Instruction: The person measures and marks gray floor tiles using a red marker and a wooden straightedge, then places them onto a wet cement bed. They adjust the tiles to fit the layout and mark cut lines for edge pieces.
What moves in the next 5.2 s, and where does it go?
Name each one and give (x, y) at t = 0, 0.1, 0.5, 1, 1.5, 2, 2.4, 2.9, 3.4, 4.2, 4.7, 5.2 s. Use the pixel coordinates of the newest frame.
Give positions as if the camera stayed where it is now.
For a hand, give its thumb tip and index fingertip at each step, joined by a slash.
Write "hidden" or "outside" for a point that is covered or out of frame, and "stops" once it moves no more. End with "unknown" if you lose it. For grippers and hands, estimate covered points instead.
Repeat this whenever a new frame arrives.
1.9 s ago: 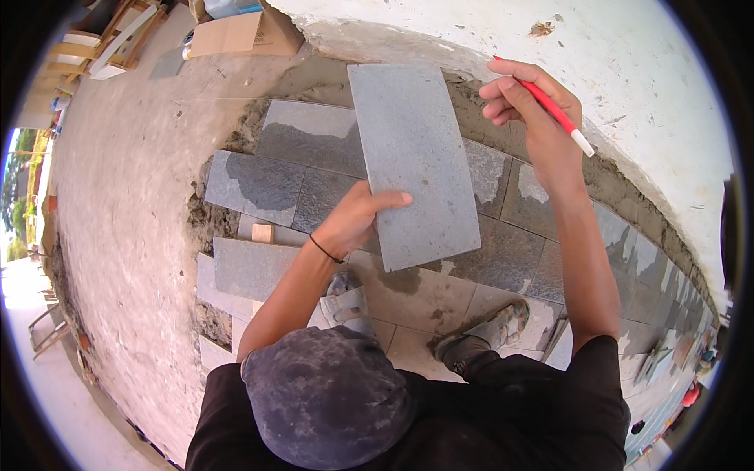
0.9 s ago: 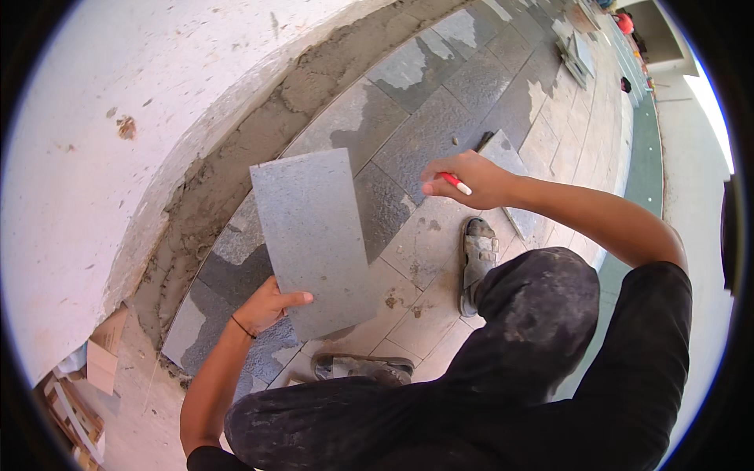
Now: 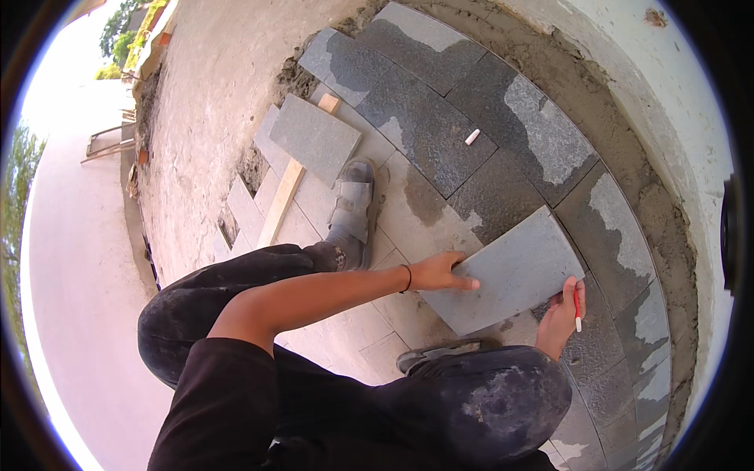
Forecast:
red marker with white end: (577, 306) (582, 301) (591, 288) (605, 292) (600, 296) (572, 294) (563, 292) (574, 283) (608, 292) (480, 308) (426, 288) (422, 294)
wooden straightedge with one white face: (289, 186) (289, 186) (289, 186) (298, 187) (298, 188) (283, 198) (275, 208) (210, 173) (496, 147) (490, 221) (481, 187) (482, 198)
greenish-gray rectangular tile: (315, 138) (315, 138) (315, 138) (315, 138) (323, 137) (312, 155) (319, 160) (340, 185) stops
left hand: (478, 287)/(467, 269) (487, 278)/(470, 268) (456, 171)/(445, 154) (300, 206)/(287, 192) (296, 215)/(283, 205) (266, 238)/(262, 229) (240, 268)/(230, 250) (195, 254)/(180, 228) (490, 132)/(481, 136) (476, 186)/(492, 234) (454, 155)/(506, 190) (474, 185)/(476, 187)
right hand: (574, 277)/(571, 271) (578, 277)/(574, 270) (584, 263)/(585, 254) (594, 268)/(594, 264) (589, 279)/(590, 276) (571, 277)/(576, 275) (563, 274)/(568, 273) (578, 258)/(588, 252) (606, 265)/(614, 252) (470, 283)/(496, 286) (405, 263)/(433, 272) (409, 274)/(431, 282)

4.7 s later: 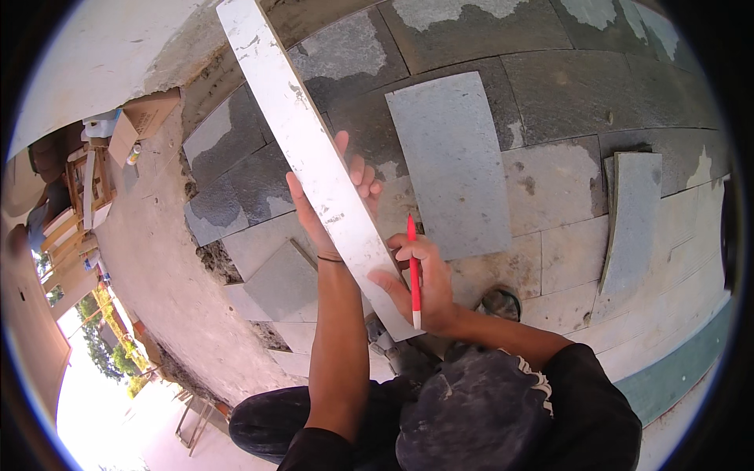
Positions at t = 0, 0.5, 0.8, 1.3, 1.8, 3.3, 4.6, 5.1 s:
red marker with white end: (413, 270) (428, 273) (512, 223) (492, 217) (486, 211) (430, 101) (435, 82) (455, 70)
wooden straightedge with one white face: (316, 165) (333, 165) (371, 172) (392, 181) (390, 173) stops
left hand: (282, 178)/(345, 134) (329, 166)/(344, 162) (371, 162)/(374, 159) (388, 162)/(386, 158) (390, 164)/(379, 157) (392, 159)/(374, 148) (396, 159)/(369, 152) (394, 159)/(365, 152)
right hand: (375, 277)/(399, 254) (399, 275)/(418, 259) (496, 206)/(501, 181) (482, 198)/(483, 187) (476, 194)/(476, 179) (430, 97)/(422, 75) (419, 86)/(414, 63) (430, 79)/(426, 65)

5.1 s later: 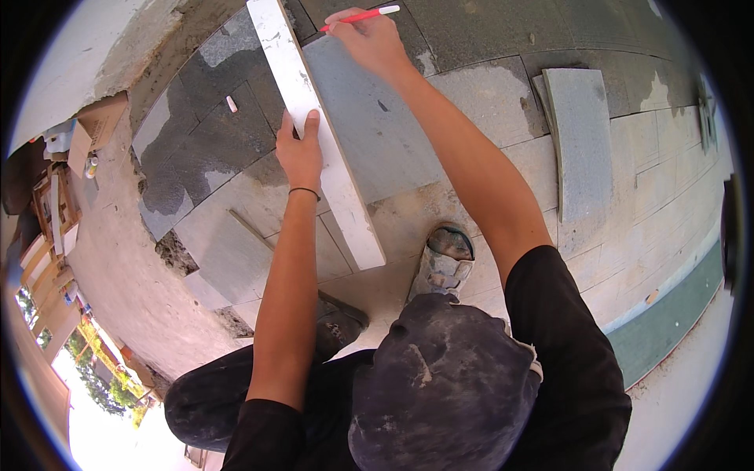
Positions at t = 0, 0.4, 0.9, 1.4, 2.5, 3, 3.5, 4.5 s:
red marker with white end: (359, 18) (333, 34) (328, 35) (334, 46) (397, 228) (360, 82) (331, 45) (386, 187)
wooden straightedge with one white face: (312, 127) (313, 123) (311, 123) (312, 124) (321, 140) (311, 126) (312, 123) (320, 136)
right hand: (335, 30)/(332, 19) (318, 44)/(322, 42) (314, 44)/(318, 42) (318, 56)/(320, 53) (384, 233)/(383, 228) (341, 84)/(340, 76) (316, 50)/(317, 44) (373, 188)/(370, 179)

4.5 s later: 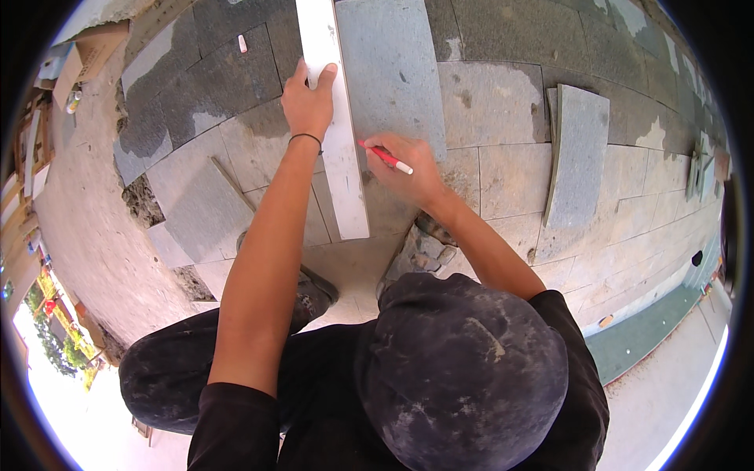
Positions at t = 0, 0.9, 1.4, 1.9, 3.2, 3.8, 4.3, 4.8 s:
gray rectangular tile: (391, 80) (391, 80) (391, 80) (380, 101) (386, 133) stops
red marker with white end: (386, 158) (502, 134) (417, 7) (430, 18) (460, 158) stops
wooden straightedge with one white face: (332, 92) (137, 130) (171, 205) (206, 210) (147, 169) stops
gray rectangular tile: (578, 157) (578, 157) (578, 157) (578, 157) (586, 158) (576, 158) (584, 175) (578, 78)
left hand: (333, 66)/(313, 62) (126, 108)/(130, 101) (160, 222)/(164, 213) (208, 243)/(211, 236) (134, 33)/(130, 26) outside outside (476, 24)/(461, 27)
right hand: (373, 156)/(373, 146) (486, 119)/(488, 111) (412, 14)/outside (416, 20)/(421, 12) (562, 172)/(605, 176) (554, 172)/(599, 172) (592, 180)/(588, 187) (590, 110)/(582, 111)

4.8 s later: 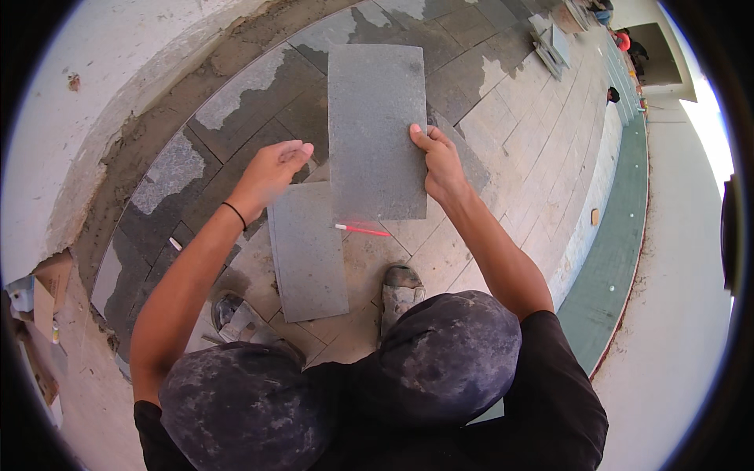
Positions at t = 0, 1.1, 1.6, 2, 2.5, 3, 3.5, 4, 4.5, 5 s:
gray rectangular tile: (377, 132) (173, 197) (119, 189) (121, 168) (140, 164) (130, 169) (129, 165) stops
left hand: (303, 146)/(298, 149) (216, 214)/(222, 201) (148, 205)/(152, 196) (143, 185)/(147, 180) (139, 198)/(150, 198) (115, 203)/(116, 209) (109, 196)/(114, 204) (105, 186)/(107, 202) (106, 183)/(111, 197) (104, 182)/(111, 193)
right hand: (411, 128)/(408, 133) (200, 147)/(220, 148) (192, 137)/(201, 131) (178, 118)/(187, 112) (174, 100)/(182, 104) (170, 105)/(177, 106) (168, 103)/(173, 106) (166, 102)/(172, 106) (166, 101)/(172, 106) (165, 100)/(175, 100)

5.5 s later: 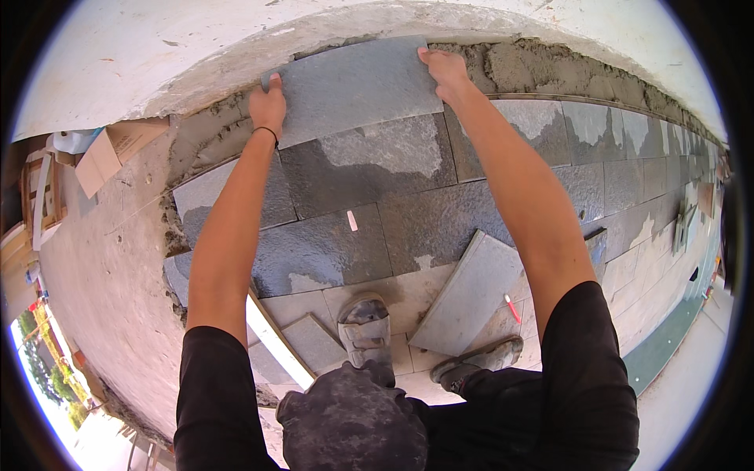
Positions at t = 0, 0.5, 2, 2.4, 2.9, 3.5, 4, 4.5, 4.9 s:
red marker with white end: (512, 310) (512, 310) (512, 310) (512, 310) (512, 310) (509, 306) (531, 133) (467, 109) (463, 109)
gray rectangular tile: (351, 89) (353, 89) (356, 87) (348, 88) (313, 79) (329, 88) (319, 89) (317, 89) (313, 89)
left hand: (277, 73)/(270, 88) (274, 75)/(266, 89) (277, 75)/(272, 97) (268, 75)/(266, 97) (255, 72)/(249, 83) (260, 76)/(260, 88) (259, 76)/(255, 86) (257, 76)/(251, 86) (253, 77)/(246, 87)
right hand: (417, 48)/(420, 54) (414, 48)/(419, 54) (416, 50)/(418, 58) (453, 56)/(459, 57) (518, 310)/(531, 302) (515, 318)/(519, 313) (527, 128)/(515, 124) (462, 108)/(457, 107) (458, 107)/(453, 106)

